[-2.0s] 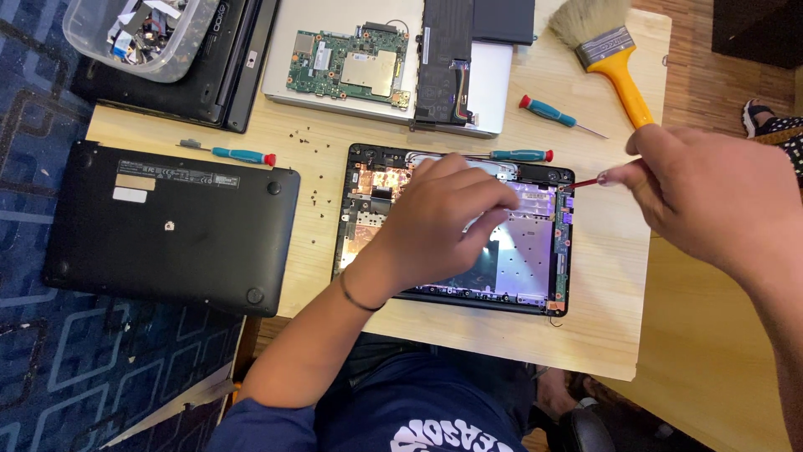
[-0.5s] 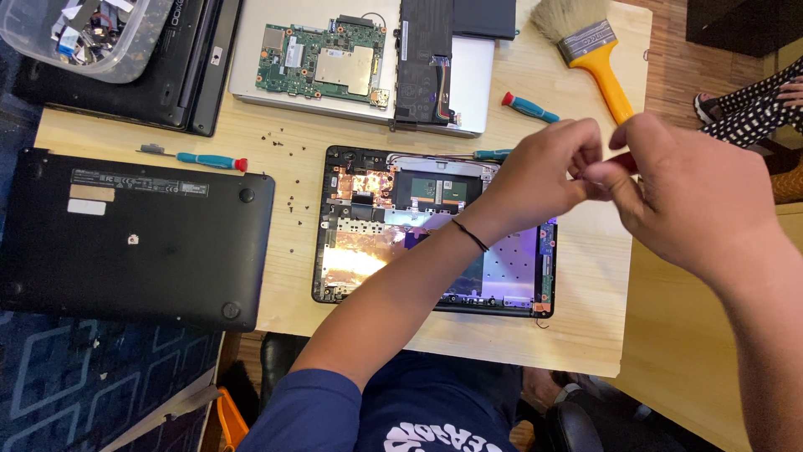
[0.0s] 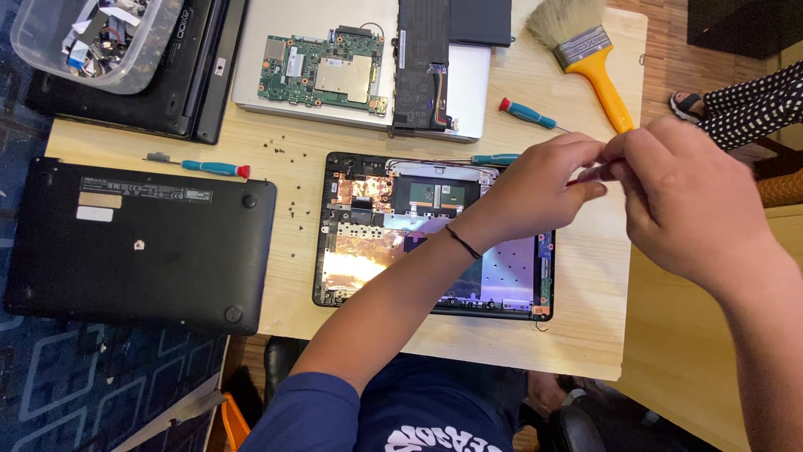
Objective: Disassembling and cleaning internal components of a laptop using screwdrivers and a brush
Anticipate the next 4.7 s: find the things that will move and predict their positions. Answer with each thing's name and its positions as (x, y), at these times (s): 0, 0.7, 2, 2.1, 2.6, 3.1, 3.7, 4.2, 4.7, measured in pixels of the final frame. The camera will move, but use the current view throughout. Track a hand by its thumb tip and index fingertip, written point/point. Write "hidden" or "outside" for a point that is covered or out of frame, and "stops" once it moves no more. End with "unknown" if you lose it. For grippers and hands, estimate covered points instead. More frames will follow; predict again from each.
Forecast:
red-handled screwdriver: (605, 169) (623, 170) (618, 248) (611, 256) (614, 291) (572, 297) (578, 300) (577, 309) (571, 311)
narrow green circuit board: (545, 267) (545, 267) (545, 267) (545, 267) (545, 267) (545, 267) (545, 267) (550, 284) hidden
left hand: (601, 189)/(597, 179) (588, 182)/(604, 168) (276, 254)/(289, 247) (269, 258)/(291, 248) (289, 272)/(295, 249) (516, 322)/(507, 305) (530, 261)/(570, 202) (561, 242)/(539, 252) (555, 255)/(541, 259)
right hand: (626, 172)/(616, 157) (642, 190)/(610, 156) (682, 252)/(679, 256) (668, 258)/(671, 262) (648, 295)/(659, 316) (556, 320)/(557, 283) stops

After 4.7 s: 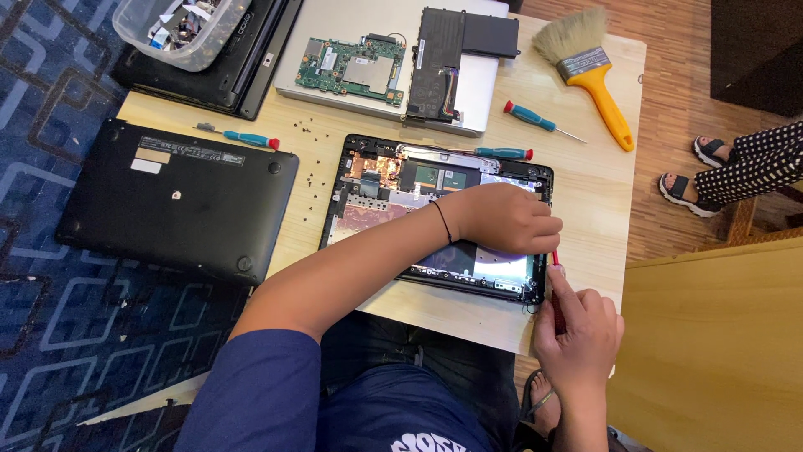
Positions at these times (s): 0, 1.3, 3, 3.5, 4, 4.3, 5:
red-handled screwdriver: (556, 266) (558, 239) (462, 237) stops
yellow-handled paintbrush: (587, 73) (587, 73) hidden (489, 171) (480, 153) (496, 152) (505, 188)
narrow green circuit board: hidden (395, 13) (343, 14) stops
left hand: (549, 233)/(536, 236) (362, 11)/(359, 22) (359, 222)/(368, 177) (350, 226)/(362, 206) (345, 237)/(359, 208) stops

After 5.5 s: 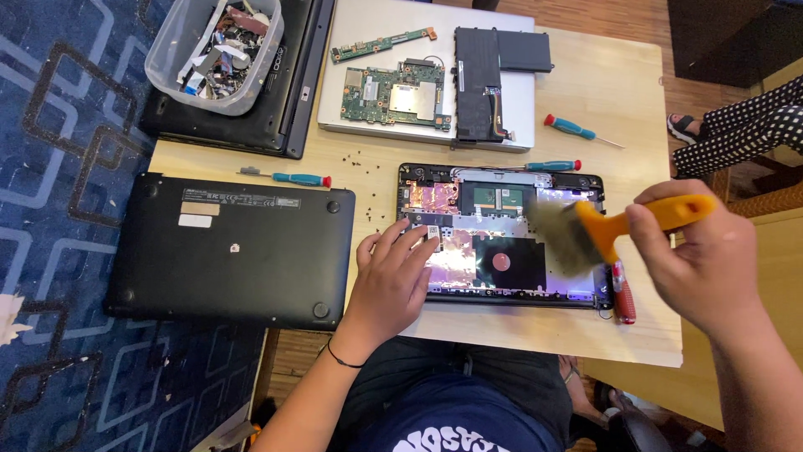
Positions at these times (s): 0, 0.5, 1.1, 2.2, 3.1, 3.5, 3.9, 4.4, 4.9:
yellow-handled paintbrush: (602, 231) (482, 259) (508, 279) (494, 203) (640, 227) (485, 256) (612, 258) (610, 240) (450, 249)
left hand: (425, 270)/(435, 243) (402, 268)/(426, 241) (390, 288)/(411, 254) (398, 315)/(415, 305) (403, 310)/(419, 302) stops
right hand: (636, 210)/(644, 210) (516, 265)/(505, 256) (543, 288)/(537, 278) (493, 173)/(506, 181) (672, 179)/(675, 199) (534, 231)/(528, 230) (630, 221)/(638, 233) (643, 206)/(643, 217) (479, 239)/(476, 241)

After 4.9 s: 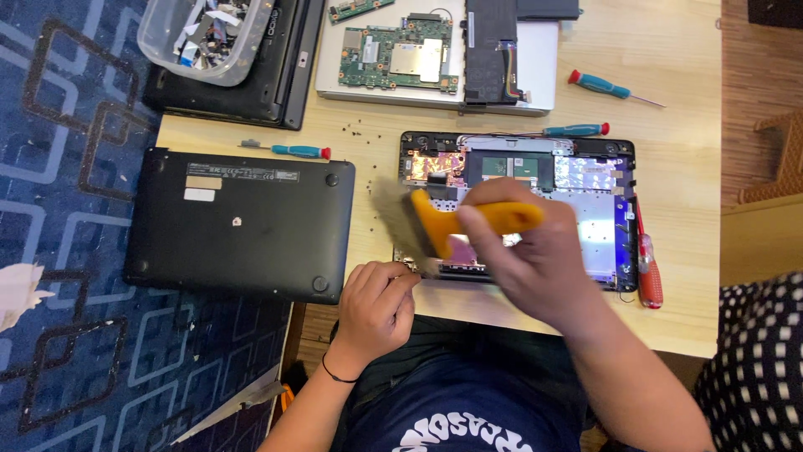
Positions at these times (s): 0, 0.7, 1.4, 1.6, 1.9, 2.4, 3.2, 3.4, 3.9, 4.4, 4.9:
yellow-handled paintbrush: (437, 223) (574, 197) (665, 236) (662, 256) (566, 267) (777, 190) (675, 29) stops
narrow green circuit board: (360, 6) (360, 6) (360, 6) (360, 6) (360, 6) (360, 6) (360, 6) outside outside (642, 215) (657, 233)
left hand: (402, 289)/(415, 280) (400, 292)/(416, 278) (402, 286)/(417, 279) (401, 289)/(416, 279) (404, 284)/(419, 277) (405, 280)/(418, 276) (375, 57)/(384, 43) (373, 5)/outside outside (610, 168)/(614, 175) (649, 182)/(633, 189)
right hand: (466, 213)/(465, 214) (657, 156)/(655, 173) (763, 206)/(756, 216) (761, 249)/(751, 254) (655, 273)/(647, 273) outside (693, 97)/(703, 70) (696, 92)/(695, 76) (709, 85)/(699, 74) (704, 89)/(701, 78) (711, 88)/(701, 80)

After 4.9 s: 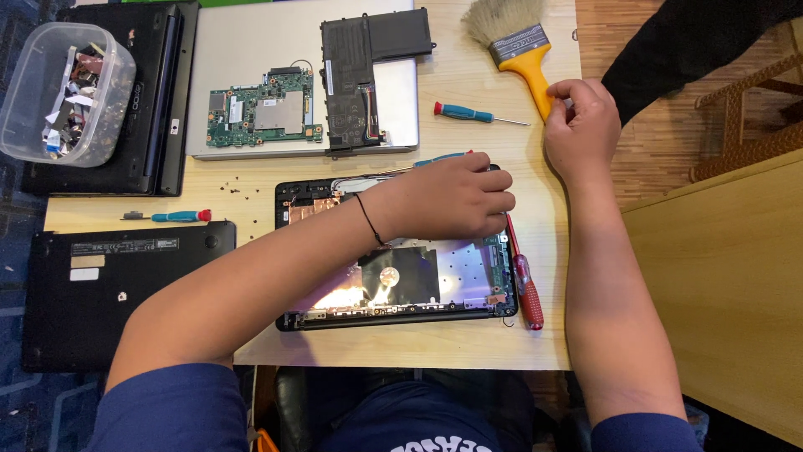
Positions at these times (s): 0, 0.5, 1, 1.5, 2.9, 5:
narrow green circuit board: (494, 264) (503, 268) (504, 263) (502, 259) (499, 258) (504, 249)
left hand: (494, 210)/(481, 219) (508, 224)/(491, 232) (498, 260)/(502, 213) (500, 264)/(507, 221) (492, 266)/(505, 203) (239, 297)/(237, 279)
right hand: (561, 104)/(550, 98) (560, 104)/(549, 98) (560, 104)/(549, 98) (560, 102)/(548, 97) (561, 105)/(549, 98) (588, 248)/(582, 244)

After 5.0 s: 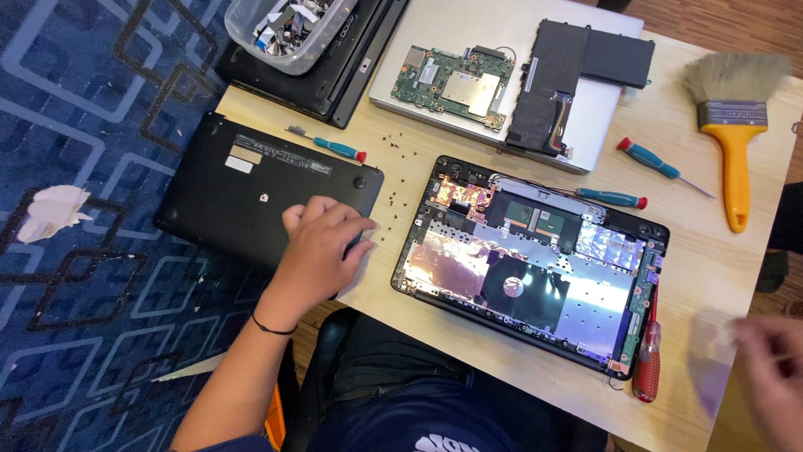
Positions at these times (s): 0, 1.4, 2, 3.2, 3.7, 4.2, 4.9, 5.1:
red-handled screwdriver: (650, 342) outside outside (766, 429) (774, 428) outside stops
left hand: (372, 246)/(377, 229) (583, 364)/(579, 367) (594, 362)/(593, 367) (600, 378)/(620, 368) (620, 345)/(645, 345) (644, 379)/(663, 372) (648, 368)/(652, 370) (647, 365)/(651, 369)
right hand: (717, 347)/(710, 340) outside outside (756, 434)/outside (774, 442)/outside outside stops

